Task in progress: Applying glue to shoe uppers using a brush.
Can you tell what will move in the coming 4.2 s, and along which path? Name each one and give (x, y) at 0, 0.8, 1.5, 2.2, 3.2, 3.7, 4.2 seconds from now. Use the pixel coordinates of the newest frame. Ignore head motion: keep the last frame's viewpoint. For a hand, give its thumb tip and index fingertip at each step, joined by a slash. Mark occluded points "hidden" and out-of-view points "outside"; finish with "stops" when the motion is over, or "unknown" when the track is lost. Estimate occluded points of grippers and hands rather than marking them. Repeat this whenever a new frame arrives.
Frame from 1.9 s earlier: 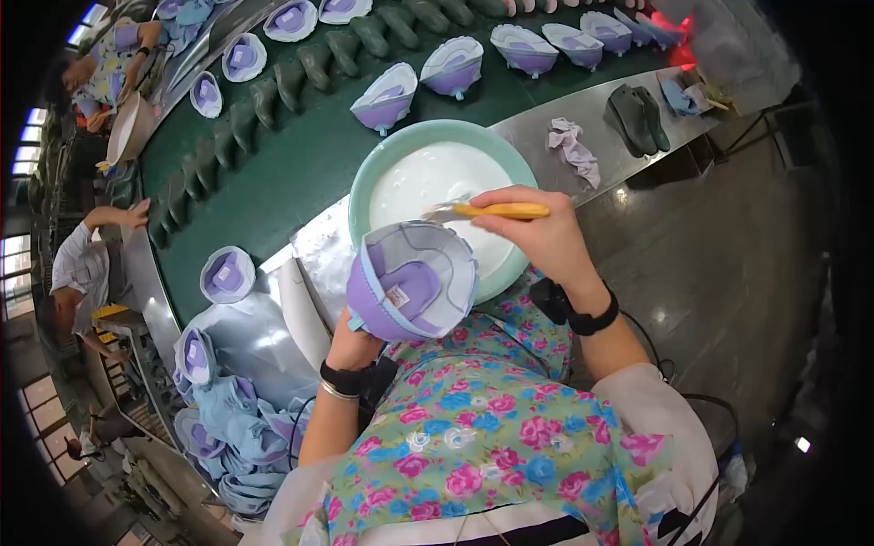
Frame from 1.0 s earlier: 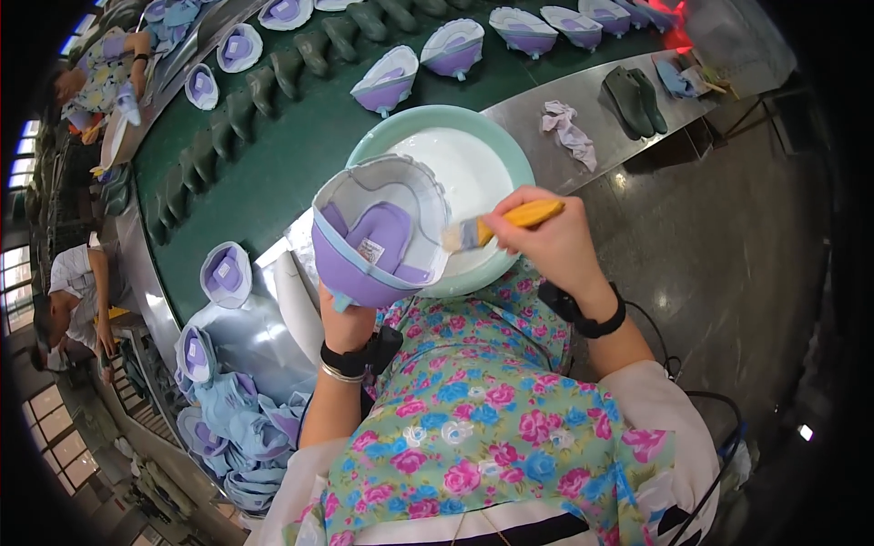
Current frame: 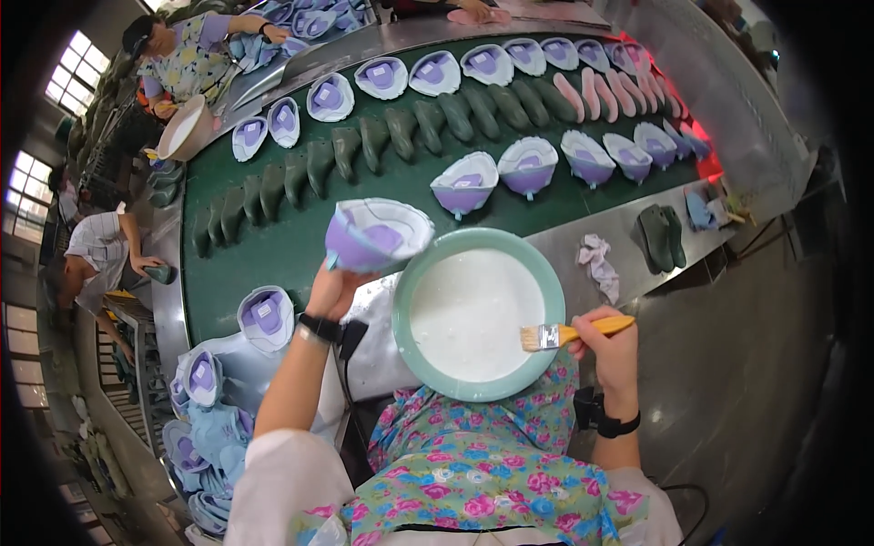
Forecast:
yellow-handled glue brush: (576, 332) (539, 323) (564, 388) (490, 340) (466, 402) (458, 384) (498, 365)
purple and blue shoe upper: (378, 235) (391, 210) stops
purple and blue shoe upper: (266, 317) (268, 325) (495, 353) (393, 451) (392, 362) (383, 386) (392, 410)
left hand: (348, 248)/(360, 240) (263, 330)/(255, 326) (406, 400)/(399, 373) (359, 458)/(379, 434) (370, 373)/(354, 336) (365, 360)/(385, 363) (366, 375)/(381, 366)
right hand: (577, 320)/(578, 324) (535, 291)/(522, 309) (501, 408)/(498, 362) (482, 342)/(487, 335) (456, 393)/(465, 398) (463, 376)/(466, 367) (490, 360)/(495, 361)

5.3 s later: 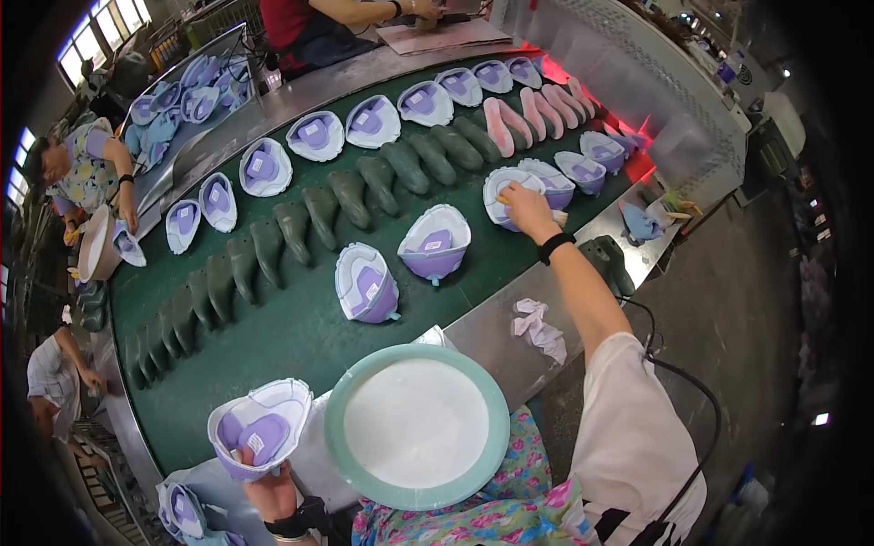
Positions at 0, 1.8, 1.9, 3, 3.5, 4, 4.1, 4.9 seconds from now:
yellow-handled glue brush: (526, 207) hidden hidden (573, 393) (534, 478) outside (519, 498) (473, 419)
purple and blue shoe upper: (259, 429) (414, 259) stops
purple and blue shoe upper: (183, 509) (183, 509) (183, 509) hidden hidden (400, 480) (399, 508) (397, 465)
purple and blue shoe upper: (511, 197) hidden hidden (551, 189) stops
left hand: (241, 453)/(246, 442) (333, 336)/(332, 321) (318, 345)/(319, 329) (273, 341)/(281, 317) outside (439, 543)/(396, 509) outside/(388, 513) (375, 498)/(380, 489)
right hand: (500, 203)/(505, 200) (473, 280)/(473, 277) (486, 286)/(489, 283) (559, 395)/(564, 387) outside outside (498, 511)/(487, 499) (467, 428)/(466, 417)

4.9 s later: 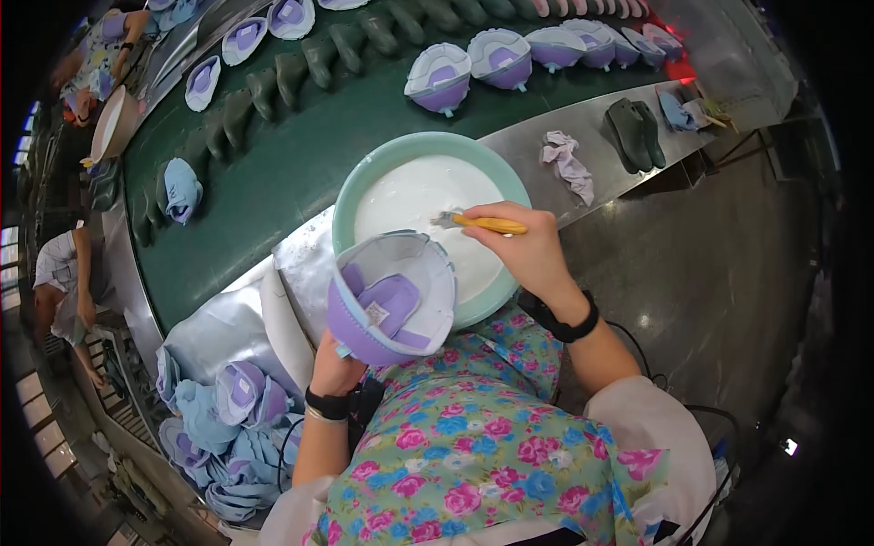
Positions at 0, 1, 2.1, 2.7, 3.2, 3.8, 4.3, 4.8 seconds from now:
yellow-handled glue brush: (481, 222) (494, 255) (544, 215) (538, 197) (360, 336) (463, 254) (416, 267) (430, 298)
purple and blue shoe upper: (392, 296) (367, 261) (355, 103) (379, 102) stops
purple and blue shoe upper: (182, 190) (182, 190) (182, 190) (163, 197) (267, 274) (362, 432) (347, 325) (336, 303)
left hand: (353, 321)/(361, 310) (328, 292)/(330, 269) (340, 124)/(343, 107) (192, 204)/(169, 200) (275, 296)/(278, 241) (357, 430)/(370, 397) (329, 344)/(333, 326) (324, 326)/(309, 286)
right hand: (472, 232)/(472, 218) (479, 260)/(486, 255) (552, 204)/(547, 207) (548, 154)/(535, 182) (344, 340)/(320, 301) (443, 252)/(450, 250) (407, 278)/(408, 261) (417, 294)/(426, 295)

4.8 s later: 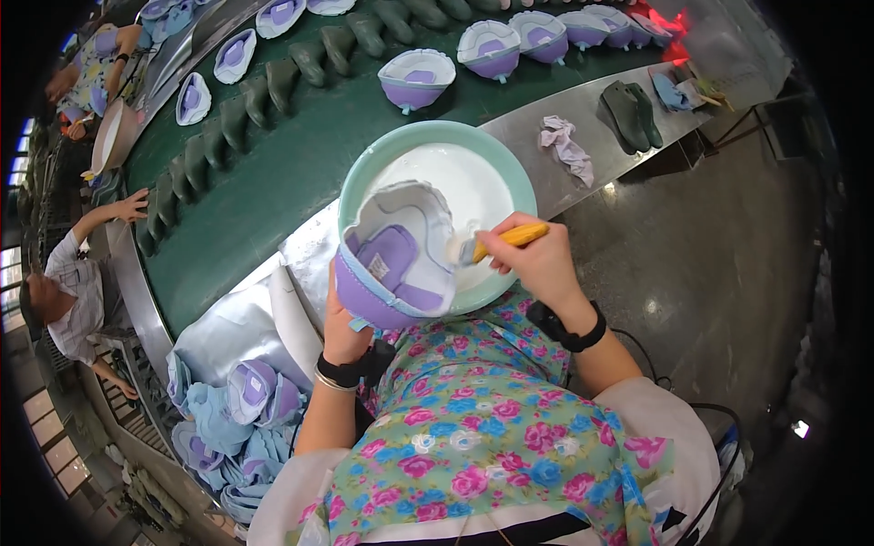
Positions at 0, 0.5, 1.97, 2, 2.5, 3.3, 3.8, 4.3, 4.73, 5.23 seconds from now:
yellow-handled glue brush: (497, 242) (508, 221) (574, 206) (569, 201) (510, 228) (429, 343) (473, 227) (474, 219) (482, 275) (476, 265)
purple and blue shoe upper: (396, 255) (371, 248) (391, 92) stops
purple and blue shoe upper: (251, 389) (251, 389) (251, 389) (251, 389) (229, 378) (351, 306) (389, 325) (397, 273) (369, 246) (353, 253)
left hand: (376, 288)/(356, 248) (341, 276)/(332, 252) (219, 284)/(219, 276) (220, 322)/(215, 316) (257, 364)/(245, 362) (360, 316)/(310, 274) (367, 341)/(373, 326) (373, 290)/(372, 265) (346, 266)/(330, 236) (332, 271)/(330, 248)
right hand: (486, 237)/(492, 241) (495, 222)/(500, 219) (577, 153)/(572, 181) (573, 150)/(571, 181) (496, 188)/(489, 212) (411, 346)/(399, 324) (465, 232)/(469, 222) (479, 225)/(479, 214) (475, 258)/(481, 262) (472, 267)/(476, 262)

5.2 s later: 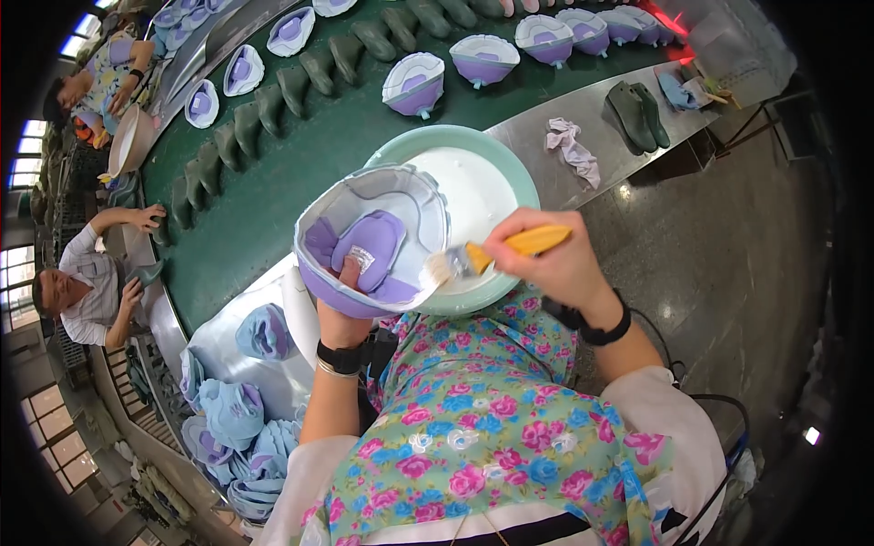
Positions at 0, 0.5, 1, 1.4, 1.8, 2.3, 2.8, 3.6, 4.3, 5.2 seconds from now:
yellow-handled glue brush: (496, 253) (413, 282) (548, 204) (515, 206) (515, 218) (516, 237) (556, 215) (456, 256) (476, 257) (475, 219)
purple and blue shoe upper: (371, 240) (390, 318) (316, 197) (294, 163) hidden hidden hidden (380, 97) stops
purple and blue shoe upper: (265, 332) (265, 332) (265, 332) (265, 332) (265, 332) (265, 332) (265, 332) (255, 242) (360, 308) (392, 289)
stack of blue shoe uppers: hidden hidden hidden hidden (261, 475) (257, 465) (201, 341) (209, 322) stops
left hand: (350, 262)/(348, 239) (373, 272)/(395, 256) (321, 214)/(340, 206) (324, 173)/(324, 168) (196, 435)/(194, 449) (260, 459)/(277, 445) (193, 369)/(202, 374) (271, 272)/(271, 248) (347, 316)/(338, 279) (376, 300)/(372, 280)
right hand: (492, 254)/(496, 249) (420, 307)/(405, 284) (550, 192)/(550, 194) (507, 192)/(511, 195) (626, 134)/(589, 180) (522, 150)/(520, 188) (557, 145)/(546, 193) (405, 274)/(402, 232) (418, 277)/(427, 233) (469, 225)/(473, 216)

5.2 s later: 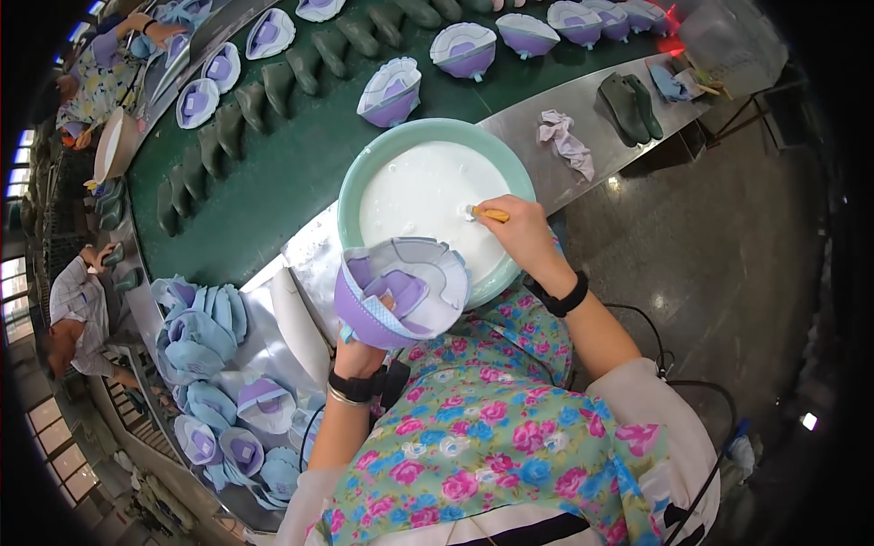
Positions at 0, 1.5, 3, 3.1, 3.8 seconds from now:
yellow-handled glue brush: (488, 213) (475, 228) (545, 176) (552, 175) (485, 175)
purple and blue shoe upper: (402, 291) (395, 301) (357, 108) stops
purple and blue shoe upper: hidden (183, 266) (183, 266) (183, 266) (181, 202)
left hand: (385, 303)/(379, 281) (367, 292)/(382, 270) (334, 161)/(335, 149) (325, 161)/(324, 149) (216, 233)/(222, 207)
right hand: (481, 220)/(485, 210) (482, 242)/(467, 222) (549, 144)/(548, 166) (559, 142)/(558, 164) (439, 190)/(435, 157)

